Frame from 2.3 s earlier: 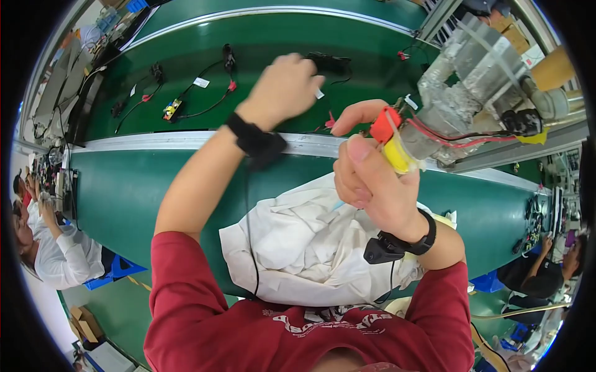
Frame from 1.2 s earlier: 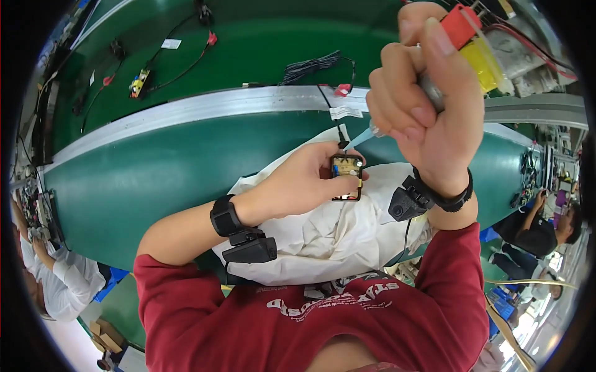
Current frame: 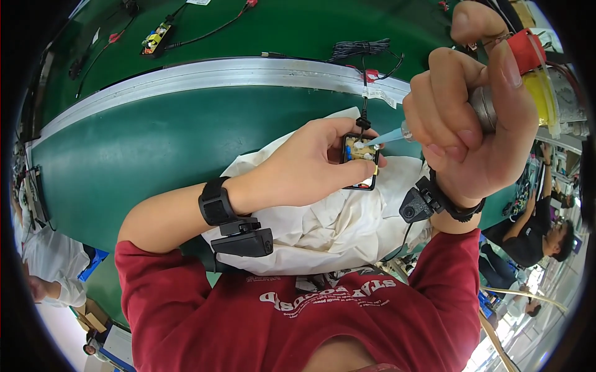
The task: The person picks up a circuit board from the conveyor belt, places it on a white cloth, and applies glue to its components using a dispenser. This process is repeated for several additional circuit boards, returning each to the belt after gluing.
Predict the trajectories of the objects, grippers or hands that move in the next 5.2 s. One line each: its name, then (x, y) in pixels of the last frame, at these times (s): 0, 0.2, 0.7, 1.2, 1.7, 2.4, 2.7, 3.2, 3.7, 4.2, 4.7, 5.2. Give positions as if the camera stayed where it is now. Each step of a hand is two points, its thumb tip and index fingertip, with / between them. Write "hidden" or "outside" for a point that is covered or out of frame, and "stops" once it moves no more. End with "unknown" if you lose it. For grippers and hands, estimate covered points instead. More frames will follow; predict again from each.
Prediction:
glue dispenser with blue nozzle: (533, 99) (547, 92) (539, 100) (541, 97) (526, 126) (540, 129) (549, 152) (534, 177) (514, 170) (514, 153) (523, 148) (557, 122)
circuit board in black case with cable: (360, 162) (349, 152) (338, 136) (337, 137) (347, 148) (347, 151) (343, 132) hidden (482, 30) (433, 68) stops
circuit board in black case with cable: (155, 39) (155, 39) (155, 39) (155, 39) (155, 39) (155, 39) (155, 39) (155, 39) (155, 39) (267, 26) (270, 59) (361, 180)
left hand: (374, 169)/(376, 148) (360, 158)/(364, 140) (350, 138)/(355, 123) (349, 139)/(352, 128) (361, 149)/(364, 136) (359, 152)/(362, 141) (360, 133)/(362, 129) unknown
right hand: (526, 52)/(482, 62) (541, 47)/(492, 53) (516, 32)/(471, 55) (502, 14)/(438, 28) (499, 72)/(443, 89) (511, 67)/(407, 9) (542, 84)/(437, 3) (522, 129)/(448, 76) (458, 143)/(417, 89) (459, 111)/(416, 79) (482, 96)/(434, 67) (534, 59)/(478, 28)

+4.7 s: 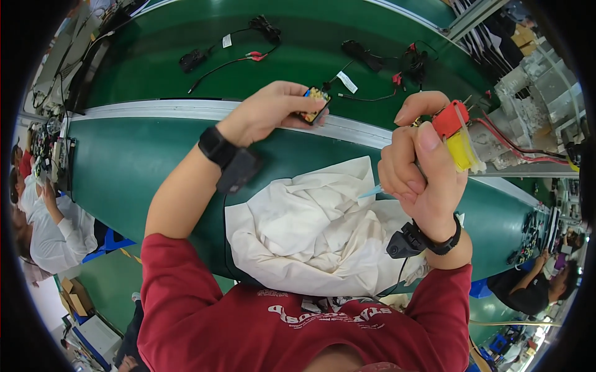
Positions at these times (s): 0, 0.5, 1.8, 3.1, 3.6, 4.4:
glue dispenser with blue nozzle: (461, 151) (491, 131) (458, 126) (456, 131) (417, 142) (473, 145)
circuit board in black case with cable: (313, 105) (360, 190) (354, 191) (342, 166) (338, 178) (350, 177)
left hand: (324, 100)/(324, 107) (374, 207)/(380, 190) (374, 207)/(371, 198) (368, 182)/(367, 180) (374, 193)/(366, 191) (375, 191)/(368, 192)
right hand: (423, 123)/(403, 114) (470, 95)/(434, 86) (454, 97)/(433, 121) (447, 102)/(412, 97) (408, 107)/(387, 118) (454, 108)/(402, 87)

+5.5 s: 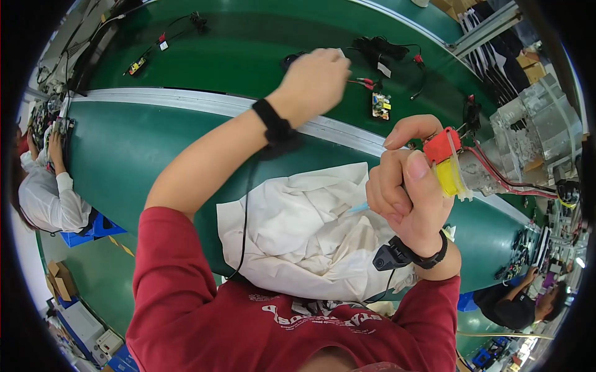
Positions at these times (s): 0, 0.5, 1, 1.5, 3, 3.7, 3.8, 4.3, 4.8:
glue dispenser with blue nozzle: (449, 177) (451, 174) (472, 161) (467, 144) (457, 137) (456, 134) (454, 133) (429, 146) (440, 150)
circuit board in black case with cable: (293, 61) (309, 93) (331, 139) (354, 203) (347, 177) (348, 179) (349, 182) (355, 194) (356, 197)
left hand: (348, 76)/(341, 70) (310, 64)/(308, 51) (334, 138)/(344, 129) (364, 210)/(368, 198) (358, 178)/(365, 172) (361, 178)/(365, 177) (362, 182)/(364, 180) (370, 192)/(363, 186) (368, 195)/(360, 189)
right hand: (420, 152)/(393, 137) (428, 148)/(400, 138) (452, 136)/(428, 124) (457, 118)/(422, 106) (461, 114)/(420, 114) (457, 119)/(419, 112) (460, 120)/(412, 99) (428, 119)/(406, 138) (454, 130)/(406, 105)

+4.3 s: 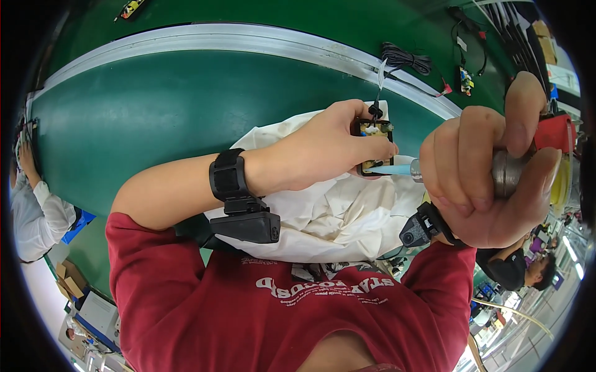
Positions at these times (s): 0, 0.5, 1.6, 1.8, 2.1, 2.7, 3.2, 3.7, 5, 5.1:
glue dispenser with blue nozzle: (557, 177) (557, 178) (538, 187) (537, 183) (535, 175) (534, 186) (524, 177) (546, 165) (561, 176) (563, 175)
circuit board in black case with cable: (375, 147) (374, 149) outside outside outside stops
circuit board in black case with cable: (131, 7) (131, 7) (131, 7) (131, 7) (131, 7) outside hidden (364, 110) (369, 171) (368, 171)
left hand: (397, 147)/(381, 134) (394, 151)/(377, 136) outside outside outside outside outside (341, 69)/(343, 64) (382, 179)/(381, 155) (381, 178)/(380, 155)
right hand: (573, 142)/(515, 126) (577, 161)/(518, 70) (531, 149)/(489, 103) (532, 144)/(480, 103) (520, 142)/(482, 102) (516, 149)/(483, 113) (503, 141)/(465, 110) (542, 107)/(493, 81) (558, 112)/(497, 27) (560, 113)/(495, 19)

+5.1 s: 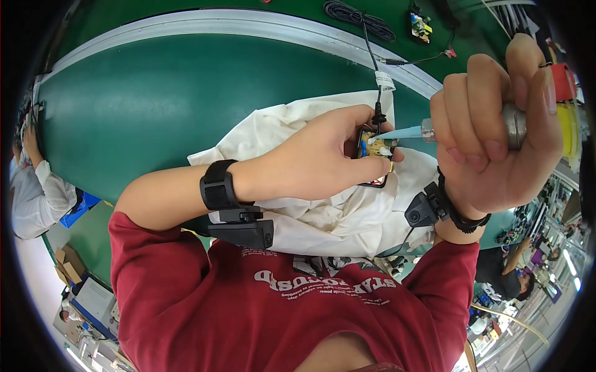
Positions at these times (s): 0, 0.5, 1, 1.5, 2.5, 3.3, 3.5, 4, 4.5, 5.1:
glue dispenser with blue nozzle: (564, 128) (576, 133) (573, 140) (575, 139) (569, 168) (553, 161) (545, 155) (539, 150) (541, 164) (528, 232)
circuit board in black case with cable: (375, 158) (366, 142) (363, 125) (365, 128) (371, 141) (407, 36) outside outside (451, 30) (451, 30)
left hand: (388, 163)/(388, 142) (381, 148)/(382, 127) (380, 121)/(382, 107) (381, 125)/(383, 108) (393, 140)/(381, 125) (427, 37)/(416, 44) unknown

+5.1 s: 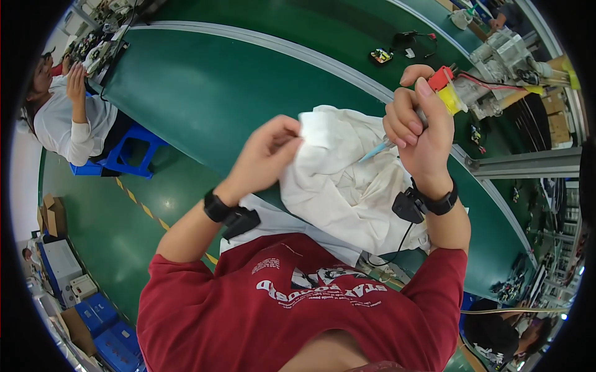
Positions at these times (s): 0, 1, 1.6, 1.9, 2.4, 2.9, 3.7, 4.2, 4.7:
glue dispenser with blue nozzle: (449, 100) (425, 73) (425, 81) (430, 76) (458, 88) (467, 102) (459, 103) (466, 97) (468, 98)
crumpled white cloth: (352, 181) (345, 171) (332, 171) stops
left hand: (303, 144)/(302, 137) (259, 102)/(263, 96) (246, 103)/(253, 101) (249, 104)/(256, 102) (259, 69)/(263, 67) (322, 46)/(327, 46) stops
right hand: (421, 78)/(405, 79) (406, 55)/(402, 60) (403, 62)/(402, 62) (409, 58)/(406, 59) (439, 67)/(435, 67) (451, 76)/(447, 81) (438, 82)/(427, 81) (448, 80)/(435, 77) (454, 81)/(436, 79)

